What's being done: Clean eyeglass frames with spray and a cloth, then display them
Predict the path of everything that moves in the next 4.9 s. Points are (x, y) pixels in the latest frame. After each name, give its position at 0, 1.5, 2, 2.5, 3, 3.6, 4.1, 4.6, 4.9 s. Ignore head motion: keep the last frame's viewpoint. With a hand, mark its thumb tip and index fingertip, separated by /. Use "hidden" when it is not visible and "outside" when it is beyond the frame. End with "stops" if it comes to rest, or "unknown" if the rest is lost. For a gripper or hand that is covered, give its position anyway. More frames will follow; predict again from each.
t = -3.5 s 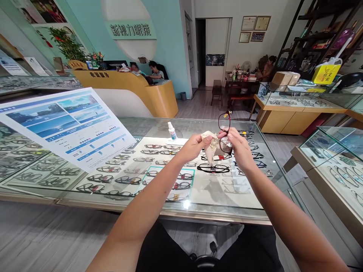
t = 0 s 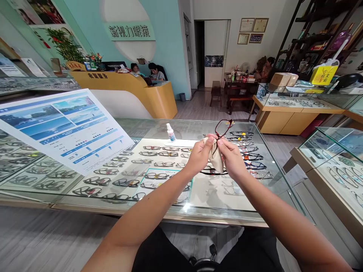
dark red eyeglasses with yellow tag: (219, 137) (234, 130) (220, 145) (221, 146) (222, 120) (235, 70) (232, 79) (228, 80) (228, 81)
beige cleaning cloth: (215, 156) (190, 156) hidden hidden hidden (186, 147) stops
left hand: (215, 137)/(219, 145) (196, 148)/(191, 150) (219, 151)/(209, 123) (219, 151)/(212, 131) (216, 127)/(194, 106) (217, 84)/(198, 58) (218, 86)/(199, 63) (216, 86)/(197, 72) (216, 86)/(196, 72)
right hand: (217, 141)/(207, 143) (236, 129)/(227, 134) (223, 145)/(222, 157) (224, 145)/(222, 158) (231, 133)/(243, 108) (250, 84)/(264, 71) (247, 87)/(259, 74) (245, 89)/(256, 78) (244, 91)/(255, 79)

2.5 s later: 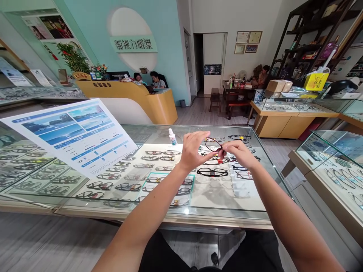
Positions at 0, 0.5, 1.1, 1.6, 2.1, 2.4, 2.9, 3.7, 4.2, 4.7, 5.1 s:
dark red eyeglasses with yellow tag: (219, 148) (219, 124) (227, 86) (226, 91) (223, 91) (223, 92) stops
left hand: (218, 153)/(211, 135) (214, 131)/(195, 113) (213, 97)/(197, 77) (214, 97)/(198, 79) (212, 97)/(197, 85) (212, 97)/(196, 85) (213, 98)/(197, 87) (211, 97)/(198, 86) (210, 98)/(197, 86) (213, 99)/(196, 88) (213, 99)/(197, 88)
right hand: (222, 147)/(221, 159) (226, 135)/(237, 115) (239, 96)/(251, 85) (237, 98)/(248, 86) (237, 99)/(246, 90) (236, 101)/(246, 90) (237, 102)/(244, 93) (240, 99)/(247, 90) (240, 99)/(246, 90) (241, 102)/(245, 92) (242, 104)/(246, 93)

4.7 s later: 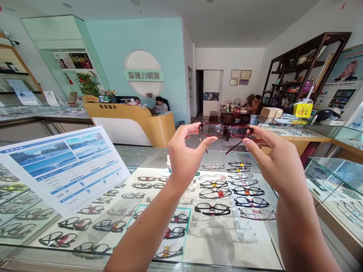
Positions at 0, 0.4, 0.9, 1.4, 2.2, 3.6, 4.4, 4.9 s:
dark red eyeglasses with yellow tag: (225, 131) (225, 131) (225, 131) (223, 130) (226, 131) (215, 128) stops
left hand: (217, 136)/(201, 125) (218, 137)/(201, 125) (217, 136)/(201, 125) (212, 134)/(200, 122) (218, 138)/(201, 126) (212, 136)/(189, 123) (213, 139)/(187, 122) (212, 139)/(193, 119)
right hand: (245, 139)/(247, 128) (245, 141)/(248, 129) (244, 140)/(247, 128) (245, 139)/(247, 130) (247, 140)/(249, 128) (241, 130)/(237, 122) (245, 130)/(242, 127) (242, 133)/(241, 131)

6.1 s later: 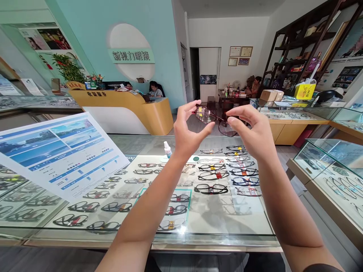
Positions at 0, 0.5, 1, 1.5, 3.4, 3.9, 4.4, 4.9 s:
dark red eyeglasses with yellow tag: (216, 121) (219, 128) (220, 126) (216, 118) (215, 154) stops
clear gray eyeglasses with dark arms: (212, 151) (212, 151) (212, 151) (212, 151) (204, 151) (205, 151) (216, 119) (231, 115)
left hand: (216, 125)/(198, 103) (220, 132)/(210, 106) (220, 128)/(206, 105) (221, 125)/(218, 131) (211, 151)/(213, 152) (211, 151)/(213, 156) (211, 127)/(217, 124) (227, 131)/(230, 121)
right hand: (230, 120)/(227, 118) (221, 129)/(220, 132) (220, 127)/(220, 131) (218, 127)/(216, 128) unknown

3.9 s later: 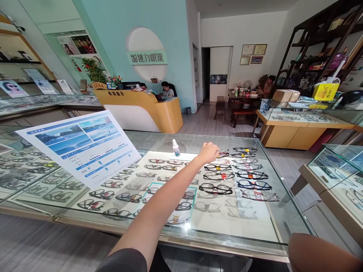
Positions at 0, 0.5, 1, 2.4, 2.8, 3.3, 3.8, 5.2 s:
clear gray eyeglasses with dark arms: (211, 151) (223, 119) (238, 117) (228, 122) (213, 119) (220, 116) (219, 120) (226, 124)
left hand: (218, 151)/(219, 156) (218, 127)/(225, 124) (233, 132)/(237, 122) (223, 130)/(220, 130) (213, 125)/(210, 126) (222, 120)/(218, 122) (221, 124)/(216, 127) (227, 130)/(222, 132)

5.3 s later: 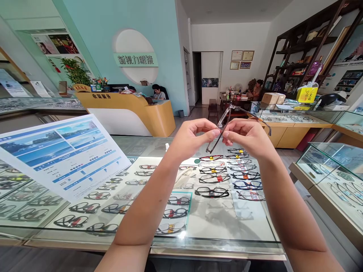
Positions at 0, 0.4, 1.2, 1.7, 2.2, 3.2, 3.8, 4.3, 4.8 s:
clear gray eyeglasses with dark arms: (221, 126) (220, 122) (220, 123) (217, 123) (214, 121) (210, 113) (212, 116) (219, 118) (227, 136)
left hand: (223, 132)/(218, 135) (223, 128)/(217, 130) (224, 127)/(217, 130) (220, 123)/(216, 127) (215, 121)/(214, 123) (212, 117)/(208, 120) (213, 119)/(210, 123) (221, 128)/(216, 127) (197, 135)/(195, 135)
right hand: (219, 137)/(225, 137) (217, 134)/(227, 136) (224, 129)/(224, 134) (226, 128)/(223, 132) (223, 126)/(217, 127) (229, 122)/(238, 117) (228, 123)/(231, 130) (209, 140)/(208, 133) (218, 151)/(215, 140)

